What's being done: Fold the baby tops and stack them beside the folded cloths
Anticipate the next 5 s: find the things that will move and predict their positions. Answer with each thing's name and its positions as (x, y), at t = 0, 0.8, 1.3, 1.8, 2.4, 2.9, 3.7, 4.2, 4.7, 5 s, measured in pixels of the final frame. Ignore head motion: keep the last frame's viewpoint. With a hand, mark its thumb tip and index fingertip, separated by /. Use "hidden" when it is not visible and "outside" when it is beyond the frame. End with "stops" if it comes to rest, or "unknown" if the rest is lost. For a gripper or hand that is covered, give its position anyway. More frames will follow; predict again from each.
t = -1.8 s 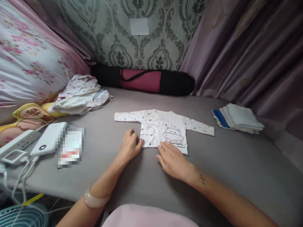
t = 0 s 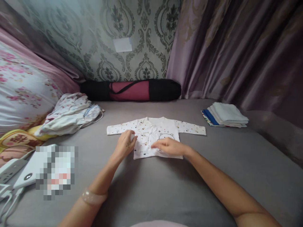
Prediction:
left hand: (136, 137)/(136, 136) (152, 124)/(149, 119) (157, 131)/(153, 124) (158, 134)/(154, 126) (137, 127)/(134, 122) (126, 128)/(122, 124) (120, 127)/(118, 123) (161, 127)/(162, 121) (176, 131)/(174, 123) (177, 132)/(174, 122)
right hand: (156, 145)/(152, 147) (166, 122)/(171, 116) (174, 128)/(179, 123) (193, 132)/(198, 127) (140, 127)/(141, 120) (136, 129)/(137, 122) (169, 118)/(167, 115) (203, 127)/(202, 128) (201, 129)/(202, 129) (202, 119)/(200, 120)

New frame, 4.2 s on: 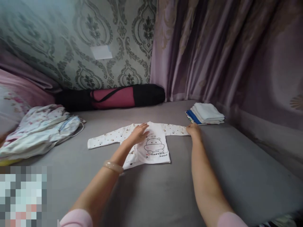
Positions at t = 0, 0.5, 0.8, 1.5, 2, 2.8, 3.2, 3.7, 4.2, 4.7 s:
white patterned baby top: (148, 143) (148, 143) (148, 143) (147, 143) (145, 144) (145, 144) (142, 144) stops
left hand: (148, 132)/(149, 126) (163, 134)/(161, 126) (164, 135)/(161, 125) (160, 134)/(160, 127) (140, 127)/(139, 125) (139, 131)/(141, 127) (126, 128)/(127, 126) (96, 137)/(96, 137) (94, 142)/(92, 143) unknown
right hand: (188, 127)/(188, 127) (186, 129)/(187, 129) (185, 119)/(184, 121) (160, 116)/(160, 116) (152, 121)/(149, 121) (147, 131)/(146, 126) (144, 134)/(143, 129) (143, 135)/(142, 130) (129, 136)/(127, 131) (120, 137)/(121, 130)

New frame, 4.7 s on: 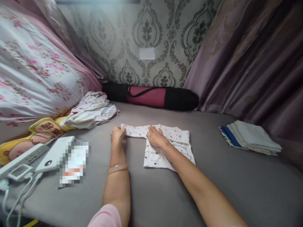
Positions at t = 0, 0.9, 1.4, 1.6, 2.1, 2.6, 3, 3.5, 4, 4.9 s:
right hand: (147, 135)/(148, 128) (168, 127)/(165, 129) (174, 128)/(170, 130) (174, 127)/(172, 130) (175, 131)/(172, 127) unknown

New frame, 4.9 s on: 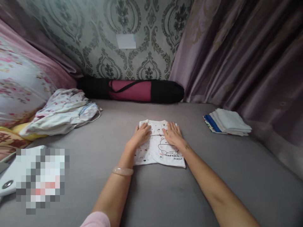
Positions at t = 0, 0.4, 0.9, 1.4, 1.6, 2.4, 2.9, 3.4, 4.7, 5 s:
white patterned baby top: (158, 143) (158, 143) (158, 143) (158, 143) (158, 143) (158, 143) (158, 143) (159, 144) (160, 138) (158, 133)
left hand: (150, 132)/(151, 127) (143, 129)/(145, 123) (135, 127)/(139, 121) (136, 127)/(140, 121) (138, 127)/(143, 121) (164, 153)/(169, 153) (146, 167)/(152, 162) (136, 165)/(140, 164) (138, 146)/(142, 144) (139, 131)/(142, 128)

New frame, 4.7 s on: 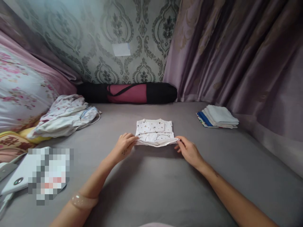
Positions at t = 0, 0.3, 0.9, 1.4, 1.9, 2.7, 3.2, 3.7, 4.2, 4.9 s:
white patterned baby top: (155, 133) (154, 130) (154, 127) stops
left hand: (136, 141)/(139, 140) (137, 128)/(138, 126) (137, 120)/(140, 118) (139, 118)/(141, 116) (138, 118)/(137, 118) (137, 124)/(139, 123) (150, 125)/(152, 122) (152, 125)/(148, 121) (148, 125)/(142, 121) (137, 128)/(136, 124)
right hand: (177, 141)/(174, 139) (172, 132)/(172, 126) (169, 120)/(169, 121) (168, 119)/(168, 119) (172, 117)/(170, 120) (173, 122)/(171, 120) (153, 124)/(150, 121) (156, 126)/(157, 120) (165, 124)/(167, 119) (161, 122)/(162, 117)

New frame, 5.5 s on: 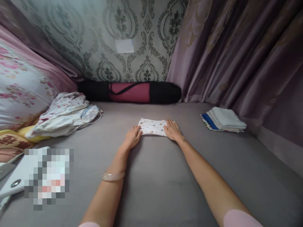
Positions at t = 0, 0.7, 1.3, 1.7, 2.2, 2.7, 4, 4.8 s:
white patterned baby top: (156, 127) (156, 127) (156, 127) (156, 127) (156, 127) (156, 127) (159, 127) (164, 146)
left hand: (141, 131)/(140, 126) (141, 130)/(141, 126) (139, 129)/(141, 126) (135, 129)/(138, 125) (134, 129)/(136, 124) (140, 128)/(144, 124) (144, 134)/(148, 128) (139, 154)/(149, 150)
right hand: (165, 126)/(167, 121) (152, 127)/(152, 122) (145, 125)/(146, 120) (144, 126)/(146, 121) (135, 128)/(139, 121) (148, 126)/(150, 120) (172, 125)/(172, 127) (179, 144)/(179, 141)

